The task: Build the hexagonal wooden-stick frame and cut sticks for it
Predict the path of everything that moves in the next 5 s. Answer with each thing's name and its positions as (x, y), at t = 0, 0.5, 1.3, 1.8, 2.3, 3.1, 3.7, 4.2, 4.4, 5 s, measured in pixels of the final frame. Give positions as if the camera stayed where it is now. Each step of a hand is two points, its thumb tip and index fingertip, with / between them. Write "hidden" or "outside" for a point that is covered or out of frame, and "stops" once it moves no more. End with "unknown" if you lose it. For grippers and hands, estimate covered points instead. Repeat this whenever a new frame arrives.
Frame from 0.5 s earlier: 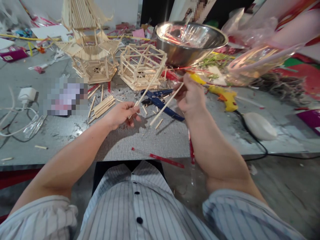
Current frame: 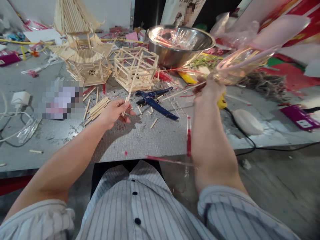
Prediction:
long wooden stick: (133, 81) (133, 81) (137, 78) (136, 81) (139, 84) (145, 89) (145, 89) (146, 88) (141, 84) (134, 78)
long wooden stick: (182, 92) (179, 92) (174, 92) stops
clear and red plastic wrapper: (165, 161) (165, 161) (161, 156) (156, 155) (195, 170) hidden hidden hidden hidden hidden
clear and red plastic wrapper: (189, 143) (189, 143) (189, 143) (195, 135) hidden hidden hidden hidden hidden hidden
left hand: (130, 103)/(130, 108) (131, 102)/(130, 108) (133, 102)/(131, 108) (131, 104)/(132, 109) (136, 106)/(135, 112) (137, 111)/(137, 116) (139, 113)/(136, 116) (139, 114)/(136, 118) (134, 109)/(133, 114) (129, 105)/(128, 108)

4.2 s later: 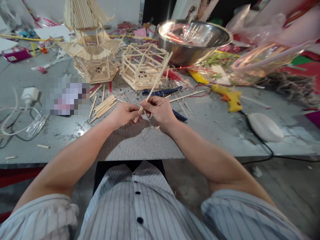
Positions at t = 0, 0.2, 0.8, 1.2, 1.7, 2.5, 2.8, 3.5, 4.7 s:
long wooden stick: (154, 87) (149, 82) (142, 76) (156, 81) (179, 30) (163, 50) (162, 50) (162, 52) (162, 53)
left hand: (145, 113)/(142, 118) (141, 108)/(139, 113) (135, 103)/(134, 106) (145, 109)/(144, 113) (139, 56)/(137, 58) (140, 61)/(134, 66) (142, 62)/(134, 69) (143, 61)/(135, 72) (139, 64)/(133, 69)
right hand: (139, 102)/(142, 107) (149, 92)/(150, 98) (157, 103)/(166, 104) (144, 91)/(148, 98) (165, 43)/(170, 53) (159, 54)/(161, 58) (157, 55)/(161, 60) (154, 55)/(160, 62) (155, 57)/(161, 62)

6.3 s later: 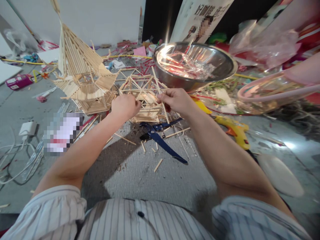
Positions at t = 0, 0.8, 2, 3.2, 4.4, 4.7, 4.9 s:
long wooden stick: (161, 95) (161, 95) (161, 95) (161, 95) (169, 106) (159, 142) (150, 147)
right hand: (153, 97)/(159, 103) (154, 97)/(160, 103) (154, 97)/(159, 103) (153, 97)/(159, 103) (161, 108)/(165, 115) (152, 132)/(157, 139) (143, 142)/(148, 147)

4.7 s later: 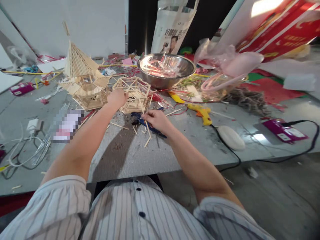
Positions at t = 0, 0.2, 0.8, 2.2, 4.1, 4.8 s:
long wooden stick: (146, 123) (141, 130) (136, 131) (129, 143) stops
short wooden stick: (119, 126) (119, 126) (127, 129) (136, 129) (128, 96) hidden
short wooden stick: hidden (119, 93) (121, 124) (130, 131) (123, 130) (123, 130)
left hand: (126, 93)/(123, 97) (123, 91)/(122, 100) (123, 123)/(121, 127) (131, 131)/(132, 131) (125, 110)/(122, 107) (127, 99)/(126, 100)
right hand: (141, 115)/(145, 121) (135, 125)/(139, 130) (131, 130)/(134, 132) (133, 129)/(134, 125) (126, 89)/(130, 92) (126, 94)/(130, 96)

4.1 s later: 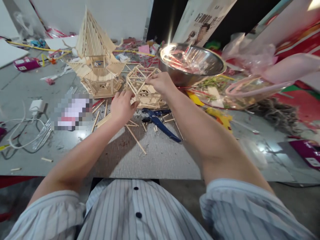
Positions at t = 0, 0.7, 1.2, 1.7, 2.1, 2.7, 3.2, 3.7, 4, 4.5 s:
short wooden stick: (142, 87) hidden hidden hidden hidden hidden hidden hidden hidden (129, 112)
left hand: (136, 102)/(134, 99) (141, 90)/(138, 92) (142, 91)/(139, 93) (141, 92)/(138, 93) (141, 92)/(139, 93) (137, 99)/(138, 91) (138, 87)/(134, 90) (141, 113)/(142, 117) (133, 114)/(133, 118) (131, 115)/(129, 116)
right hand: (141, 78)/(144, 83) (139, 84)/(144, 87) (152, 75)/(153, 80) (156, 85)/(155, 87) (145, 87)/(137, 87) (141, 87)/(138, 90) (146, 85)/(141, 87) (149, 110)/(147, 107) (144, 122)/(143, 123) (131, 135)/(135, 136)

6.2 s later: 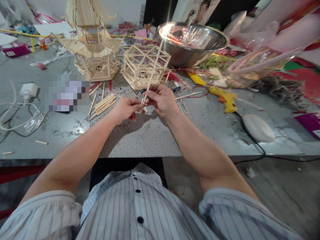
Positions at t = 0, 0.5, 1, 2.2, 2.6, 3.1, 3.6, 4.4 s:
long wooden stick: (154, 72) (153, 73) (147, 75) (157, 75) (148, 75) (149, 76) (147, 67) (127, 49)
blue cutting pliers: (146, 92) (146, 92) (146, 92) (146, 92) (146, 92) (146, 92) (160, 103) (178, 76)
left hand: (143, 105)/(144, 109) (143, 107)/(142, 110) (144, 106)/(143, 111) (140, 109)/(138, 112) (140, 110)/(133, 114) (140, 110)/(135, 114) (137, 102)/(134, 109) (135, 92)/(133, 99)
right hand: (143, 90)/(147, 89) (142, 91)/(147, 91) (140, 96)/(141, 100) (134, 103)/(138, 105) (133, 105)/(137, 109) (135, 105)/(138, 109) (148, 94)/(154, 94) (172, 91)/(180, 92)

